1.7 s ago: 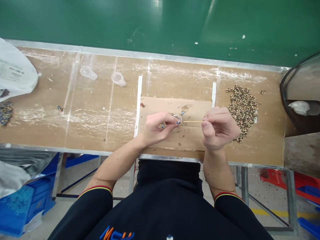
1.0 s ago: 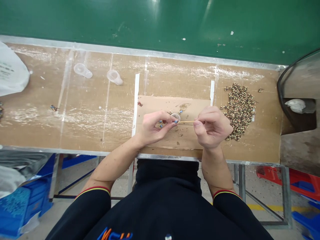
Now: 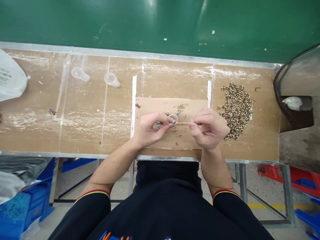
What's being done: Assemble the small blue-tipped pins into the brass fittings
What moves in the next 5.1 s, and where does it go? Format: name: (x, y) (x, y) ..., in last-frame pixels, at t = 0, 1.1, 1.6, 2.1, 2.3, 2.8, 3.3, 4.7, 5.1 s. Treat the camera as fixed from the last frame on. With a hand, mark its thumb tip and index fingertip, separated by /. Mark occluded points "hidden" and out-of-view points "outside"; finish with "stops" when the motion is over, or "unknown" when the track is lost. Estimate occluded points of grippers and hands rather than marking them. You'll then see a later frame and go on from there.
small blue-tipped pin: (174, 123) (163, 108) (173, 119) (131, 94) (90, 91) (23, 184) (79, 219) (174, 185) (169, 168)
small brass fitting: hidden hidden hidden hidden hidden hidden (103, 194) (177, 179) (171, 168)
left hand: (174, 125)/(167, 128) (159, 111)/(155, 109) (172, 120)/(171, 118) (134, 98)/(131, 95) (98, 96)/(96, 93) (51, 172)/(54, 162) (111, 188)/(110, 185) (175, 167)/(180, 176) (172, 160)/(168, 160)
right hand: (190, 120)/(190, 123) (210, 117)/(208, 114) (197, 109)/(193, 109) (205, 102)/(204, 102) (201, 106)/(202, 100) (115, 124)/(114, 123) (118, 170)/(121, 166) (178, 166)/(176, 168) (174, 160)/(172, 159)

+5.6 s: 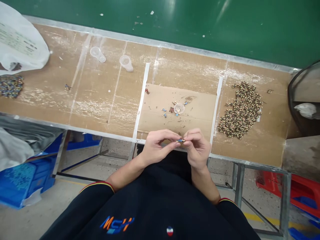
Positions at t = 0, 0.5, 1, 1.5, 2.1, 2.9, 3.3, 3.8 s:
thin wooden toothpick: hidden hidden hidden hidden hidden (182, 107) (188, 135) (183, 138)
small blue-tipped pin: (180, 141) (181, 145) (181, 148) (127, 109) (99, 94) stops
small brass fitting: (183, 141) (183, 144) (183, 147) (130, 110) (102, 96) stops
small blue-tipped pin: hidden hidden hidden hidden hidden (162, 125) (169, 134) (173, 136)
left hand: (181, 144)/(182, 141) (182, 144)/(182, 147) (181, 146)/(183, 150) (126, 110)/(129, 109) (155, 122)/(160, 116) (163, 125)/(160, 123) (169, 135)/(168, 131) (173, 136)/(171, 133)
right hand: (183, 140)/(182, 140) (184, 145)/(183, 146) (184, 148)/(184, 149) (180, 136)/(182, 129) (196, 129)/(194, 129) (181, 105)/(179, 109) (199, 132)/(196, 136) (192, 135)/(190, 139)

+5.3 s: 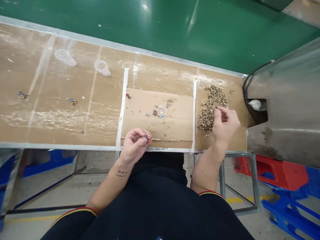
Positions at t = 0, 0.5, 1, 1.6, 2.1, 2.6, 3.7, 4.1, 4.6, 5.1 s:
small blue-tipped pin: (146, 137) (146, 137) (158, 140) (158, 143) (161, 146) (160, 148) (163, 148) (161, 145) (163, 142) (163, 142)
small brass fitting: hidden hidden (184, 130) (168, 142) (164, 145) (163, 147) (165, 148) (163, 147) (167, 142) (166, 142)
left hand: (148, 139)/(144, 137) (148, 139)/(143, 137) (159, 143)/(153, 143) (160, 145)/(156, 146) (163, 148)/(157, 147) (162, 151)/(155, 150) (163, 150)/(159, 153) (159, 143)/(156, 144) (164, 146)/(164, 142) (162, 142)/(163, 143)
right hand: (213, 111)/(211, 109) (203, 109)/(202, 110) (184, 131)/(185, 126) (166, 143)/(166, 142) (164, 145)/(162, 147) (162, 147)/(161, 149) (165, 147)/(163, 148) (165, 144)/(161, 144) (166, 142)/(164, 140) (166, 142)/(164, 140)

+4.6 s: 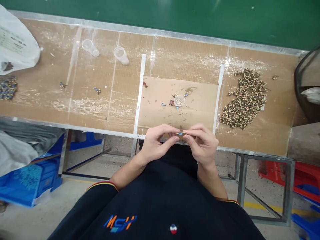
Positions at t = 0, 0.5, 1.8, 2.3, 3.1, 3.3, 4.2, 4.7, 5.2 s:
small blue-tipped pin: (179, 134) (179, 134) (180, 140) (180, 139) (181, 140) (179, 139) (180, 136) (149, 116) (93, 89)
small brass fitting: (183, 134) (182, 134) (183, 139) (183, 140) (184, 140) (183, 139) (183, 136) (151, 116) (93, 92)
left hand: (180, 138)/(180, 133) (178, 134)/(179, 135) (180, 139)/(181, 141) (179, 138)/(180, 141) (179, 141)/(181, 141) (178, 139)/(180, 139) (179, 138)/(180, 137) (147, 117)/(147, 119) (128, 106)/(126, 116)
right hand: (182, 134)/(180, 132) (183, 134)/(181, 132) (183, 139)/(178, 140) (182, 139)/(179, 139) (183, 140)/(181, 138) (186, 138)/(184, 136) (183, 136)/(180, 133) (190, 132)/(188, 127) (190, 130)/(187, 127)

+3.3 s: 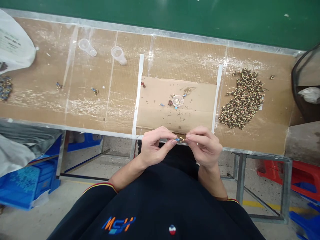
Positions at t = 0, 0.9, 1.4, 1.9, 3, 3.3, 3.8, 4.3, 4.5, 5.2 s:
thin wooden toothpick: hidden hidden hidden hidden (180, 100) (180, 100) (183, 99) (193, 119) (192, 129) (184, 137)
small blue-tipped pin: (178, 139) (178, 136) (148, 117) (91, 89) stops
small brass fitting: (182, 139) (181, 136) (150, 117) (92, 92) stops
small blue-tipped pin: hidden hidden hidden hidden (145, 116) (152, 117) (152, 118) (169, 126) (173, 131) (174, 136)
left hand: (176, 140)/(178, 140) (177, 138)/(179, 138) (145, 118)/(146, 119) (126, 106)/(125, 117) (144, 116)/(147, 114) (151, 117)/(152, 114) (153, 118)/(152, 116) (170, 129)/(166, 126) (174, 133)/(172, 133) (176, 137)/(173, 139)
right hand: (185, 138)/(183, 137) (182, 136)/(178, 134) (188, 133)/(186, 128) (189, 131)/(186, 127) (179, 98)/(177, 101) (180, 97)/(180, 101) (188, 95)/(188, 101) (203, 112)/(204, 121) (201, 124)/(203, 132) (190, 132)/(196, 142)

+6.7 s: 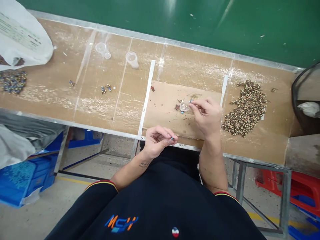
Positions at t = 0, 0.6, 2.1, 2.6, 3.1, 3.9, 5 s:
small blue-tipped pin: (173, 139) (173, 134) (186, 138) (181, 140) (183, 140) (182, 143) (183, 145)
small brass fitting: hidden hidden (211, 137) (192, 138) (191, 140) (186, 143) (185, 145)
left hand: (175, 140)/(168, 141) (175, 137)/(170, 135) (187, 140)/(183, 139) (184, 142)/(180, 142) (184, 143)/(178, 142) (183, 144)/(180, 146) (182, 145)/(180, 151)
right hand: (190, 104)/(188, 105) (244, 122)/(241, 119) (212, 137)/(208, 135) (194, 137)/(193, 136) (190, 141)/(190, 140) (185, 143)/(184, 144) (184, 146)/(184, 149)

